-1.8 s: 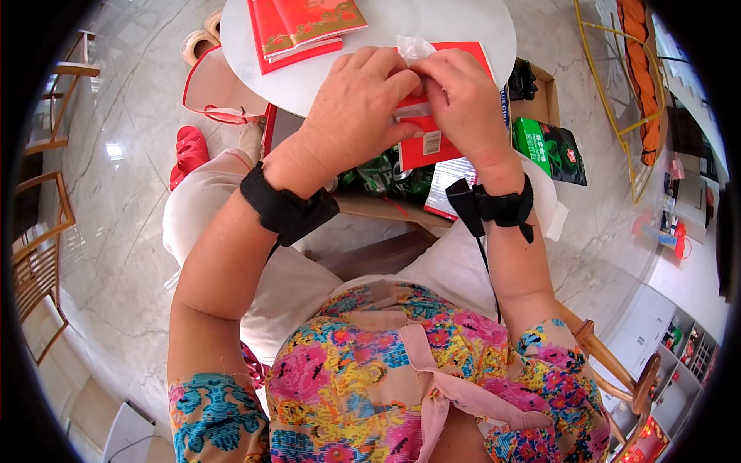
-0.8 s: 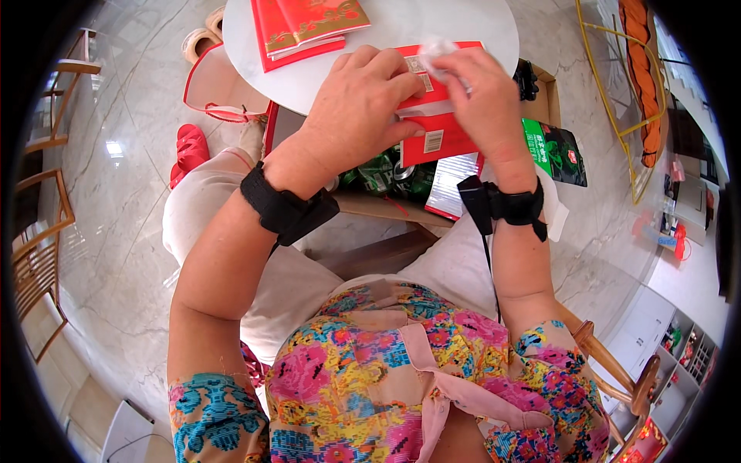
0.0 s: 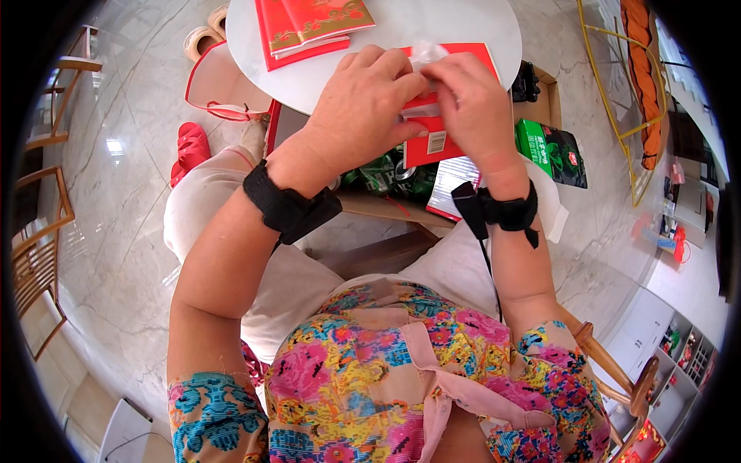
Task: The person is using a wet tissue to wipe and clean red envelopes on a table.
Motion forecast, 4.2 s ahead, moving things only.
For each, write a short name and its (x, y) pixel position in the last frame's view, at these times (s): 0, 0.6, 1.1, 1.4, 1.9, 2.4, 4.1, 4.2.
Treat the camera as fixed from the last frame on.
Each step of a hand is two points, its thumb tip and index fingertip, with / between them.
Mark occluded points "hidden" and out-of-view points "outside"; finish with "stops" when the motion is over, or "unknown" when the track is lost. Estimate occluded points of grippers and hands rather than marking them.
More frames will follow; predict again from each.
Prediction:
crumpled white wet tissue: (427, 54) (435, 59) (471, 53) (440, 56) (423, 70) (424, 83) (485, 59) (485, 59)
red and gold envelope: (443, 105) (443, 105) (449, 104) (436, 78) stops
left hand: (410, 119)/(422, 89) (409, 117)/(421, 89) (414, 109)/(411, 92) (406, 83)/(396, 73) (406, 83)/(400, 72) (404, 84)/(398, 74) (419, 140)/(438, 110) (419, 141)/(438, 110)
right hand: (444, 76)/(432, 67) (449, 76)/(438, 69) (479, 67)/(470, 56) (455, 77)/(442, 67) (437, 88)/(428, 78) (448, 90)/(436, 81) (491, 73)/(482, 64) (491, 72)/(483, 64)

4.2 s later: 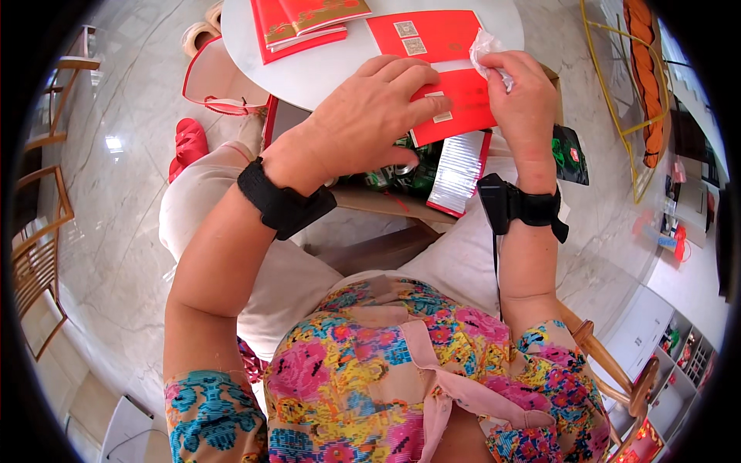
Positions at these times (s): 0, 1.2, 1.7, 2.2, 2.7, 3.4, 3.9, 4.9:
crumpled white wet tissue: (486, 52) (514, 35) (444, 43) (465, 38) (464, 40) (491, 45) (458, 66) (496, 51)
red and gold envelope: (438, 69) (437, 49) (426, 52) (431, 56) (430, 56) (457, 84) (443, 128) (407, 176)
red and gold envelope: (324, 7) (324, 7) (324, 7) (324, 7) (324, 7) (324, 7) (330, 0) (408, 30)
left hand: (418, 136)/(438, 105) (400, 60)/(385, 53) (400, 75)/(398, 47) (399, 83)/(394, 74) (401, 81)/(403, 60) (408, 121)/(423, 109) (323, 39)/outside (380, 62)/(400, 53)
right hand: (492, 66)/(484, 57) (510, 47)/(509, 39) (451, 66)/(439, 49) (472, 57)/(460, 43) (470, 58)/(457, 45) (497, 56)/(487, 40) (480, 74)/(458, 60) (505, 59)/(492, 40)

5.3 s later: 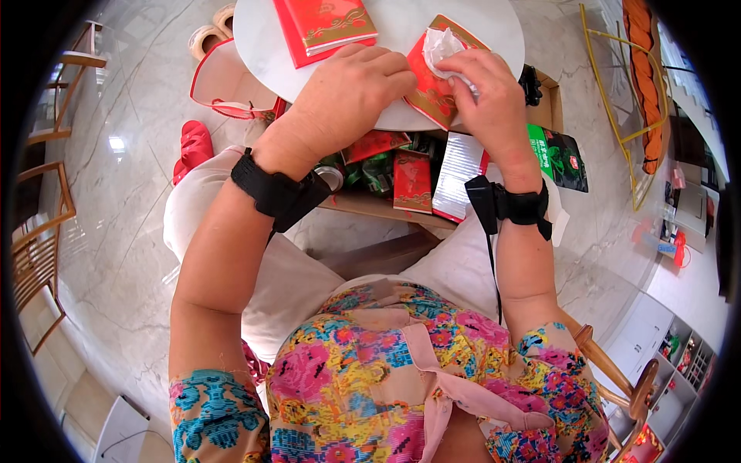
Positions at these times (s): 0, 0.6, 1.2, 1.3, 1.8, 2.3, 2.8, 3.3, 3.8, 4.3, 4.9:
crumpled white wet tissue: (443, 52) (462, 47) (461, 53) (457, 53) (429, 55) (430, 55) (430, 54) (435, 52) (439, 51) (453, 50) (461, 47)
left hand: (386, 90)/(403, 85) (385, 75)/(393, 71) (397, 81)/(401, 72) (402, 84)/(402, 73) (406, 82)/(398, 68) (406, 82)/(398, 71) (406, 82)/(396, 72) (406, 83)/(396, 72) (407, 84)/(398, 72) (408, 84)/(405, 68) (409, 84)/(406, 69)
right hand: (458, 74)/(445, 61) (459, 65)/(457, 53) (456, 67)/(457, 57) (448, 70)/(448, 61) (425, 77)/(422, 71) (423, 79)/(421, 72) (426, 78)/(423, 70) (433, 74)/(430, 64) (436, 73)/(432, 64) (448, 68)/(445, 59) (456, 62)/(452, 54)

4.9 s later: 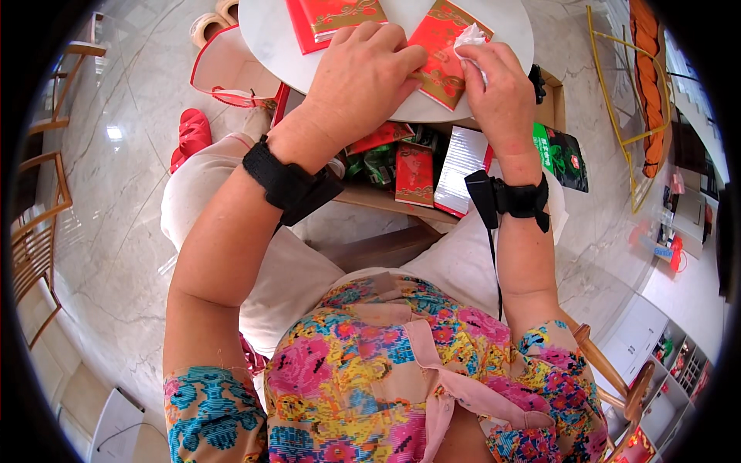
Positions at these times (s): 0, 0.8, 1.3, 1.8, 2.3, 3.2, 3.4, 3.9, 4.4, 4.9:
crumpled white wet tissue: (470, 42) (466, 38) (455, 41) (453, 40) (457, 44) (471, 46) (468, 47) (462, 46) (471, 46) (479, 47)
left hand: (416, 76)/(415, 61) (415, 75)/(415, 62) (436, 112)/(440, 63) (436, 95)/(440, 61) (450, 107)/(437, 62) (409, 82)/(428, 52) (406, 83)/(428, 54) (410, 87)/(426, 66) (410, 88)/(421, 69) (412, 89)/(421, 72)
right hand: (465, 56)/(461, 48) (461, 54)/(457, 46) (458, 60)/(450, 45) (450, 60)/(446, 50) (451, 65)/(446, 52) (469, 58)/(465, 45) (461, 63)/(458, 51) (460, 61)/(455, 49) (462, 61)/(461, 50) (472, 59)/(469, 47)

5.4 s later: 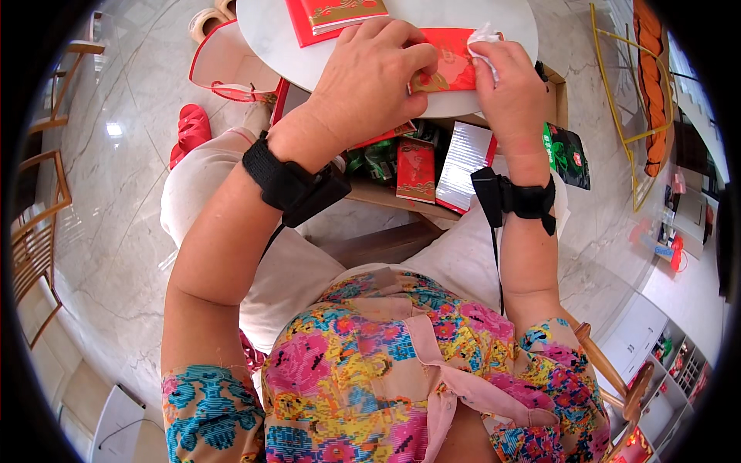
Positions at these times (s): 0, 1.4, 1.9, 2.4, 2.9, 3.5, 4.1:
crumpled white wet tissue: (483, 42) (452, 40) (465, 40) (462, 38) (450, 42) (435, 47) (430, 45)
left hand: (416, 83)/(426, 62) (415, 91)/(424, 62) (417, 89)/(425, 65) (417, 88)/(421, 66) (418, 88)/(423, 63) (418, 82)/(437, 20) (416, 83)/(440, 14)
right hand: (474, 53)/(473, 43) (450, 63)/(443, 47) (461, 59)/(458, 43) (458, 61)/(454, 43) unknown

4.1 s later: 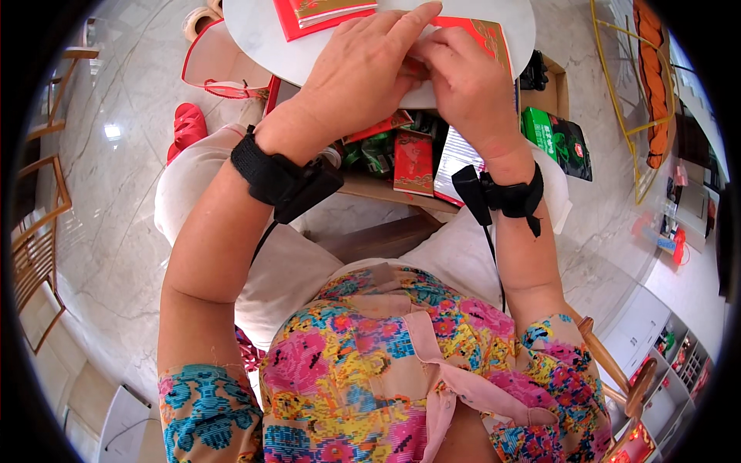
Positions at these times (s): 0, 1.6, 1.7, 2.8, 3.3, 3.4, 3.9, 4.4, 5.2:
crumpled white wet tissue: (426, 35) (479, 37) (479, 37) (457, 32) (447, 46) (455, 47) (443, 57) (434, 51) (450, 39)
left hand: (412, 74)/(435, 3) (415, 73)/(434, 10) (415, 73)/(433, 10) (412, 77)/(429, 34) (411, 78)/(427, 35) (412, 78)/(428, 36) (413, 76)/(428, 26) (401, 59)/(425, 26) (414, 58)/(423, 36)
right hand: (435, 54)/(416, 39) (484, 52)/(470, 36) (487, 54)/(474, 38) (461, 49)/(449, 35) (456, 60)/(447, 50) (465, 62)/(461, 51) (450, 76)/(442, 70) (446, 71)/(437, 60) (468, 65)/(449, 44)

